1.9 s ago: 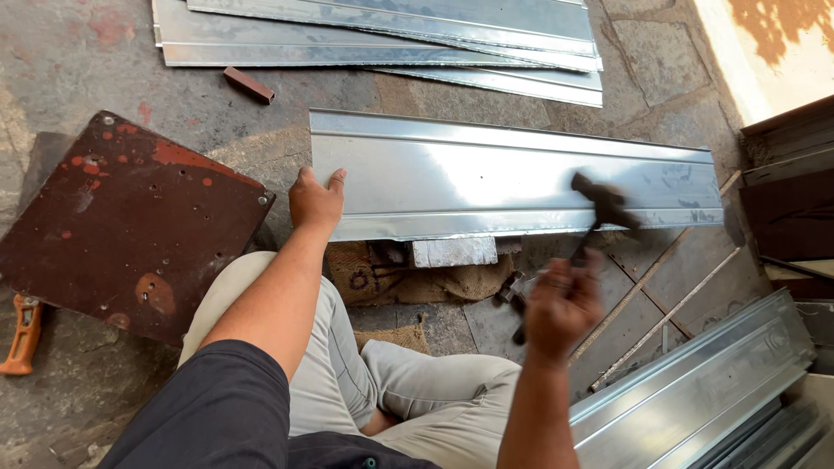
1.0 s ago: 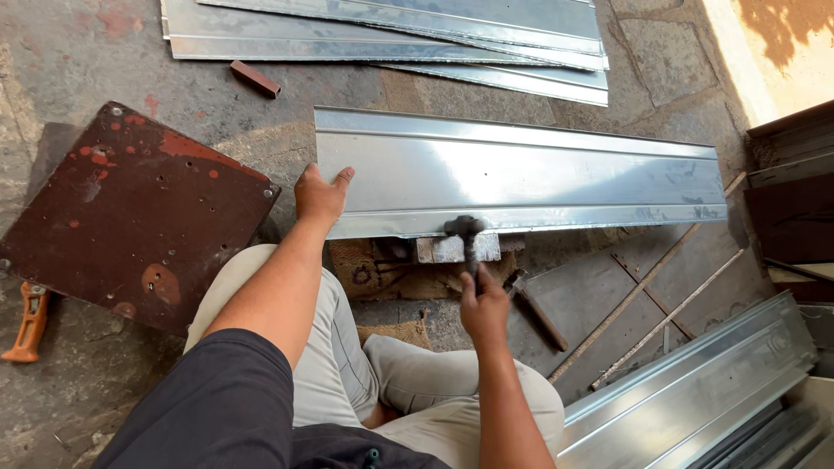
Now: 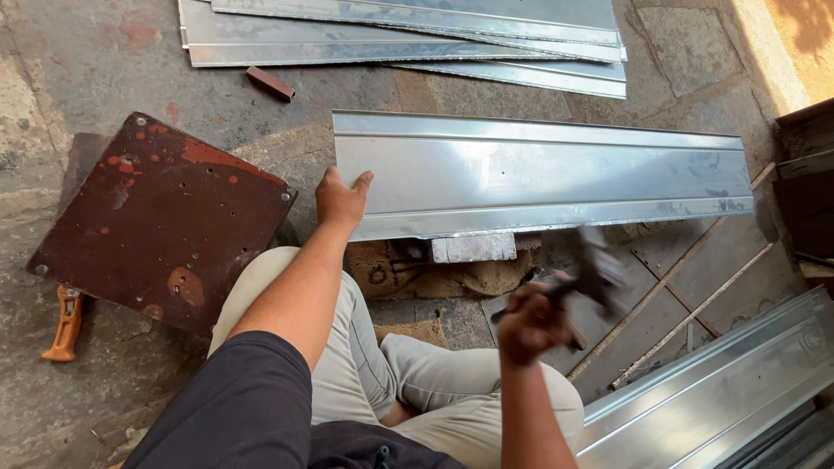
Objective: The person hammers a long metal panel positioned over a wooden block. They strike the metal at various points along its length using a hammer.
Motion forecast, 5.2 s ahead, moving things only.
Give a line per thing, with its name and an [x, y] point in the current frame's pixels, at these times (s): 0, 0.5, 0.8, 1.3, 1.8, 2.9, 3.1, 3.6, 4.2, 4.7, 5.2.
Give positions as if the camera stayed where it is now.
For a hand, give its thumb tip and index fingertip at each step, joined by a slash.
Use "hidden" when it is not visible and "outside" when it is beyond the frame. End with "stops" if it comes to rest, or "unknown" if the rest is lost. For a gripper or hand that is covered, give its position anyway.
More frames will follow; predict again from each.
long ribbed metal panel: [540, 173] [543, 172] [546, 173] [547, 172] [547, 173] [547, 178] [545, 172] [551, 171] [576, 170] [571, 165] [564, 171]
dark ball-peen hammer: [568, 287] [663, 301] [515, 231] [482, 246] [470, 255] [472, 261] [511, 256] [477, 259] [764, 354] [740, 257] [572, 240]
left hand: [371, 174]/[347, 179] [378, 175]/[352, 178] [379, 176]/[353, 179] [381, 177]/[352, 178] [384, 179]/[353, 178] [391, 183]/[366, 184] [389, 183]/[363, 184] [397, 186]/[370, 186] [413, 183]/[392, 184] [414, 186]/[387, 182] [411, 186]/[390, 188]
right hand: [533, 289]/[548, 270] [592, 308]/[606, 280] [512, 264]/[517, 248] [484, 271]/[495, 253] [480, 277]/[490, 264] [487, 286]/[495, 272] [491, 282]/[497, 268] [473, 277]/[476, 274] [746, 366]/[762, 335] [697, 306]/[685, 279] [564, 278]/[561, 265]

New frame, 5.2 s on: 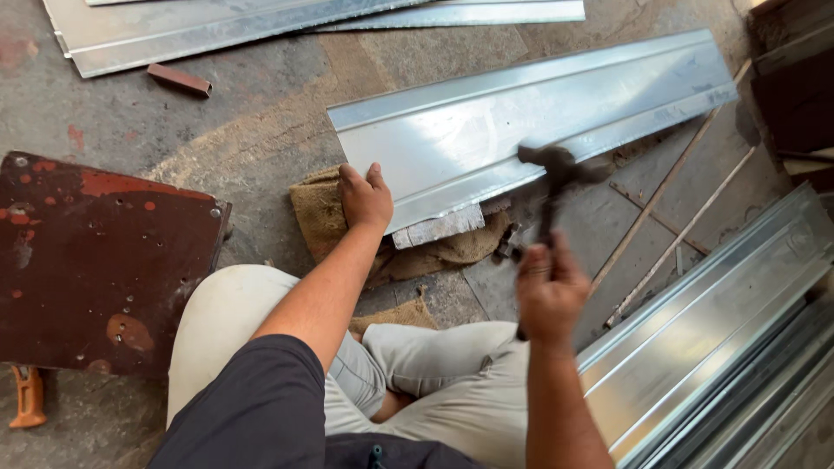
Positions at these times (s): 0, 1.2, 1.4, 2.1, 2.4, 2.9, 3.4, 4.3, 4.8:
long ribbed metal panel: [538, 125] [556, 124] [563, 120] [556, 119] [556, 118] [557, 122] [556, 124] stops
dark ball-peen hammer: [549, 208] [529, 204] [749, 287] [663, 288] [498, 218] [473, 236] [461, 252] [445, 258] [472, 251]
left hand: [376, 165]/[355, 170] [387, 174]/[362, 168] [391, 172]/[368, 164] [394, 171]/[367, 157] [394, 170]/[367, 158] [399, 172]/[370, 159] [399, 170]/[370, 155] [405, 162]/[373, 149] [383, 133]/[351, 124]
right hand: [543, 250]/[540, 236] [528, 251]/[540, 225] [679, 313]/[700, 274] [571, 286]/[587, 257] [497, 261]/[506, 236] [474, 279]/[482, 256] [464, 292]/[474, 271] [444, 287]/[450, 272] [468, 285]/[465, 271]

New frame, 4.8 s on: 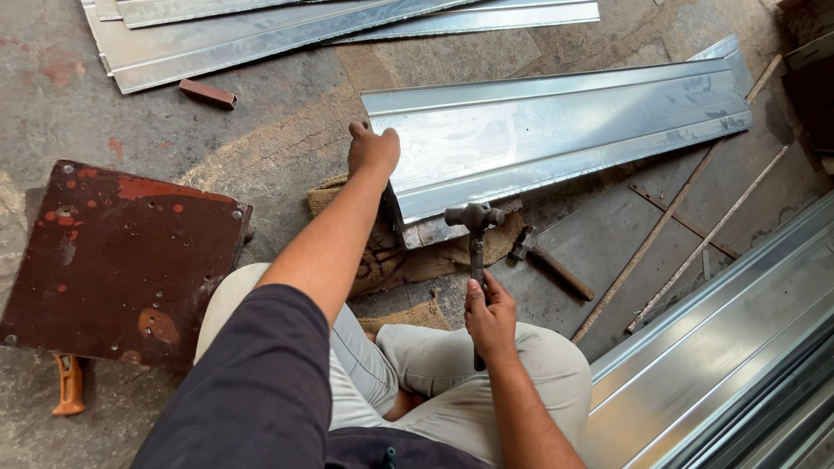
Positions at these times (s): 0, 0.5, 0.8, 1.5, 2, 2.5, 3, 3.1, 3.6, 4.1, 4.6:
long ribbed metal panel: [560, 129] [557, 122] [566, 106] [565, 114] [566, 111] [567, 114] [566, 118] [570, 117] [566, 122] stops
dark ball-peen hammer: [476, 250] [496, 230] [490, 218] [455, 228] [451, 238] [453, 235] [451, 233] [476, 223] [460, 230] stops
left hand: [389, 136]/[360, 129] [390, 121]/[366, 132] [390, 122]/[368, 135] [391, 126]/[376, 138] [394, 125]/[371, 131] stops
right hand: [471, 283]/[468, 270] [488, 266]/[493, 245] [485, 258]/[494, 234] [457, 271]/[464, 250] [460, 275]/[468, 255] [462, 269]/[469, 250] [462, 271]/[469, 250] [477, 266]/[485, 243] [469, 264]/[475, 245] [475, 268]/[479, 255] [485, 263]/[490, 248]

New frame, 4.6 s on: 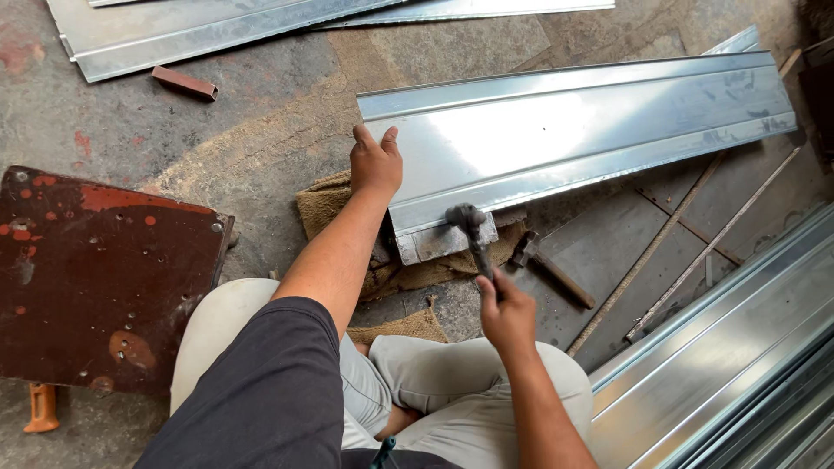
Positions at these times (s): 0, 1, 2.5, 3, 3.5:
dark ball-peen hammer: [476, 246] [488, 243] [689, 305] [642, 302] [546, 256]
left hand: [393, 129]/[370, 135] [394, 130]/[367, 134] [376, 144]/[345, 141] [371, 143]/[338, 139] [366, 148]/[335, 142]
right hand: [496, 280]/[501, 264] [501, 275]/[505, 263] [605, 324]/[620, 294] [588, 340]/[600, 301] [523, 287]/[529, 268]

